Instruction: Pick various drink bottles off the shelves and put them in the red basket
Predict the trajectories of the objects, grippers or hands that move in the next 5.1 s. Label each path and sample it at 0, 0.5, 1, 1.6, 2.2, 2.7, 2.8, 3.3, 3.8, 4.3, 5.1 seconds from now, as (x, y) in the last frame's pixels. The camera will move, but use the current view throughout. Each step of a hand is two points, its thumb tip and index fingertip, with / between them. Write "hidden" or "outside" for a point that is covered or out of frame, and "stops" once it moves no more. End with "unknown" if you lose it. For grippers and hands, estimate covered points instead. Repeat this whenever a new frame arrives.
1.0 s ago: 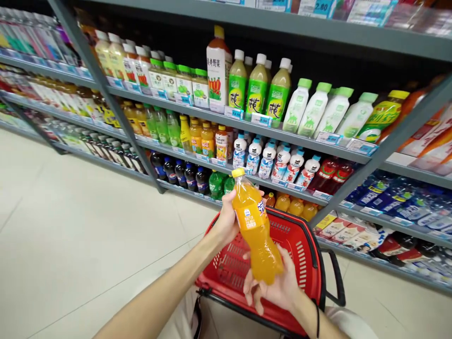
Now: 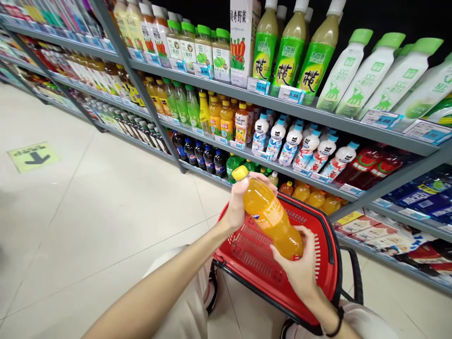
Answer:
orange Fanta bottle with yellow cap: (270, 216) (259, 229) (263, 221) (263, 222) (263, 223) (264, 222) (266, 222) (285, 218) (289, 218) (273, 209) (275, 213)
left hand: (248, 178)/(266, 183) (252, 184)/(267, 194) (261, 184)/(272, 193) (262, 186)/(273, 196) (263, 186)/(272, 196) (258, 174)/(269, 178) (258, 174)/(270, 176) (266, 180)/(277, 175) (264, 177)/(278, 179) (250, 167)/(263, 169) (255, 171)/(264, 173)
right hand: (273, 245)/(293, 228) (274, 269)/(265, 241) (267, 259)/(269, 232) (267, 259)/(268, 233) (267, 259)/(267, 235) (276, 250)/(268, 240) (282, 245)/(268, 241) (305, 234)/(275, 244) (313, 235)/(280, 245) (292, 241)/(299, 223) (297, 248)/(295, 242)

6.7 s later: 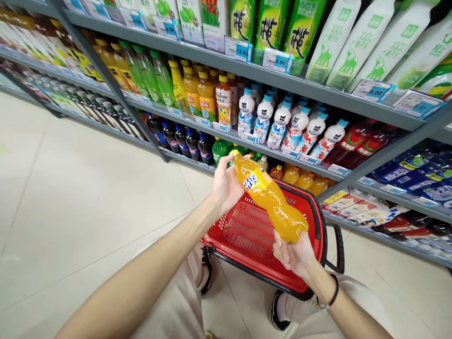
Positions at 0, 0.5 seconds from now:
orange Fanta bottle with yellow cap: (269, 198) (251, 201)
left hand: (236, 152)/(252, 157) (216, 142)/(247, 149)
right hand: (285, 223)/(278, 245) (281, 222)/(267, 228)

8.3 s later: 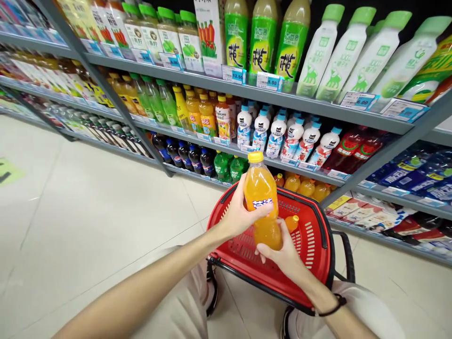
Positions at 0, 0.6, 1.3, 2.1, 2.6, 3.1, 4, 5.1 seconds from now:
orange Fanta bottle with yellow cap: (263, 202) (263, 203) (262, 215) (261, 216) (264, 217) (263, 218) (263, 217) (271, 220)
left hand: (270, 205)/(260, 176) (269, 206)/(265, 185) (272, 218)/(263, 181) (274, 221)/(265, 190) (277, 222)/(268, 192) (277, 224)/(267, 192) (275, 212)/(267, 190) (250, 182)/(264, 189)
right hand: (257, 245)/(268, 225) (260, 242)/(267, 225) (268, 237)/(252, 231) (263, 244)/(256, 233) (266, 244)/(257, 232) (265, 246)/(256, 233) (266, 242)/(254, 238) (287, 232)/(260, 256)

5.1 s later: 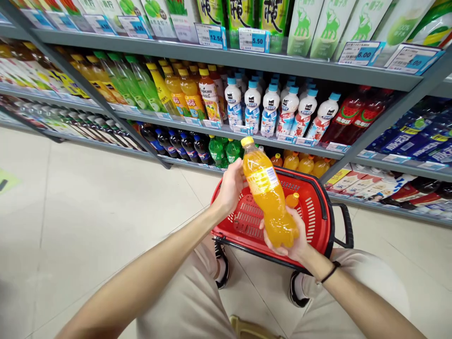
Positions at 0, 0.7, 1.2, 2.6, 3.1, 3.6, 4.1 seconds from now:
orange Fanta bottle with yellow cap: (268, 195) (268, 191) (257, 195) (239, 197) (242, 191) (246, 190) (250, 190)
left hand: (242, 158)/(258, 165) (244, 158)/(253, 161) (236, 159)/(256, 156) (219, 157)/(222, 163) (216, 148)/(222, 160) (214, 148)/(222, 159) (216, 148)/(227, 156)
right hand: (285, 205)/(260, 230) (286, 206)/(265, 232) (270, 215)/(260, 218) (268, 212)/(251, 232) (276, 207)/(264, 207) (262, 221)/(275, 198) (266, 219)/(281, 194)

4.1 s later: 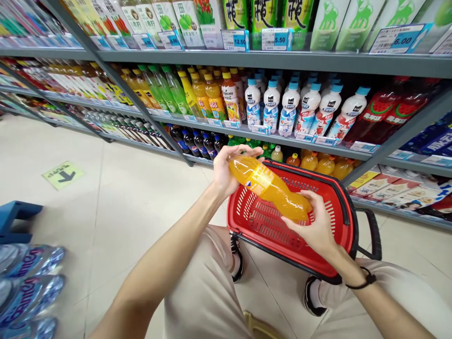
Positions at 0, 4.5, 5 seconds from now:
orange Fanta bottle with yellow cap: (268, 186) (293, 198) (293, 198)
left hand: (238, 145)/(248, 152) (242, 176)/(240, 173) (241, 176)/(241, 173)

